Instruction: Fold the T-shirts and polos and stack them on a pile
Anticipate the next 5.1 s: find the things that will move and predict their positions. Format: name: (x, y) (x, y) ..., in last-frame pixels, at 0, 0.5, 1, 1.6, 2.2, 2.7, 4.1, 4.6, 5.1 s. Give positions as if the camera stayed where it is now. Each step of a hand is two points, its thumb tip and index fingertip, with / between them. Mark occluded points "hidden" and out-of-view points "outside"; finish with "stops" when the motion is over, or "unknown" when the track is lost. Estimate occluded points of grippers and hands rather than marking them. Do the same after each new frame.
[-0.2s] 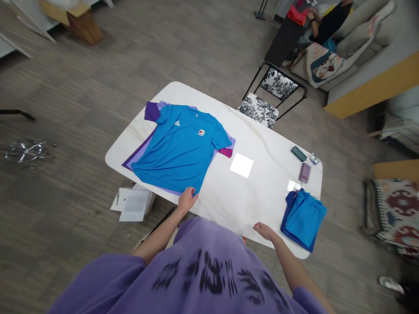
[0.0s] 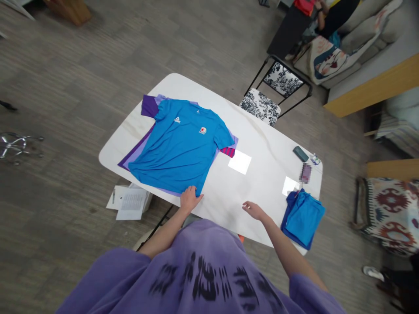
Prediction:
blue T-shirt with chest logos: (183, 146) (182, 142) (182, 141) (183, 141) (182, 141) (183, 142) (250, 187) (250, 178) (250, 178)
left hand: (201, 194)/(197, 191) (197, 188)/(194, 187) (195, 188)/(194, 189) (195, 190)/(195, 190) (194, 190)/(194, 191) (194, 196)/(198, 193) (266, 161)/(262, 155) (263, 150)/(262, 142) (246, 150)/(243, 141)
right hand: (241, 206)/(246, 208) (233, 144)/(233, 144) (229, 140)/(232, 141) (229, 134)/(230, 134) (230, 137)/(231, 136) (232, 138)/(232, 137) (280, 168)/(280, 163) (277, 157)/(280, 157) (286, 174)/(292, 172)

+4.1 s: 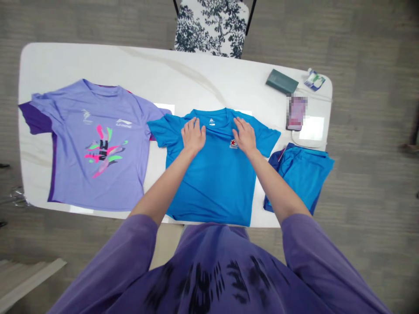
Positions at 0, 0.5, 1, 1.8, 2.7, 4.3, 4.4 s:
blue T-shirt with chest logos: (213, 167) (212, 154) (212, 154) (212, 154) (210, 164) (230, 167) (230, 166)
left hand: (204, 129)/(199, 121) (208, 109)/(202, 95) (180, 122)/(170, 108) (183, 211)/(174, 193) (145, 124)/(142, 119) (232, 113)/(228, 113) (232, 113)/(228, 113)
right hand: (235, 130)/(236, 120) (228, 112)/(239, 107) (256, 133)/(267, 124) (229, 215)/(232, 200) (156, 218)/(155, 216) (204, 223)/(207, 214) (207, 222)/(211, 213)

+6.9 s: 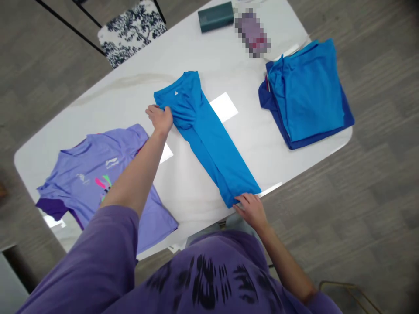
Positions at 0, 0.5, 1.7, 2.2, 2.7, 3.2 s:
blue T-shirt with chest logos: (208, 141) (203, 134) (211, 154) (212, 196) (197, 139) (201, 136)
left hand: (182, 104)/(175, 112) (218, 105)/(207, 108) (232, 225)/(237, 219) (231, 272)/(235, 267) (173, 125)/(166, 113) (193, 130)/(184, 119)
right hand: (237, 204)/(232, 200) (224, 177)/(225, 160) (265, 205)/(256, 204) (283, 248)/(277, 244) (193, 109)/(189, 96) (198, 127)/(194, 112)

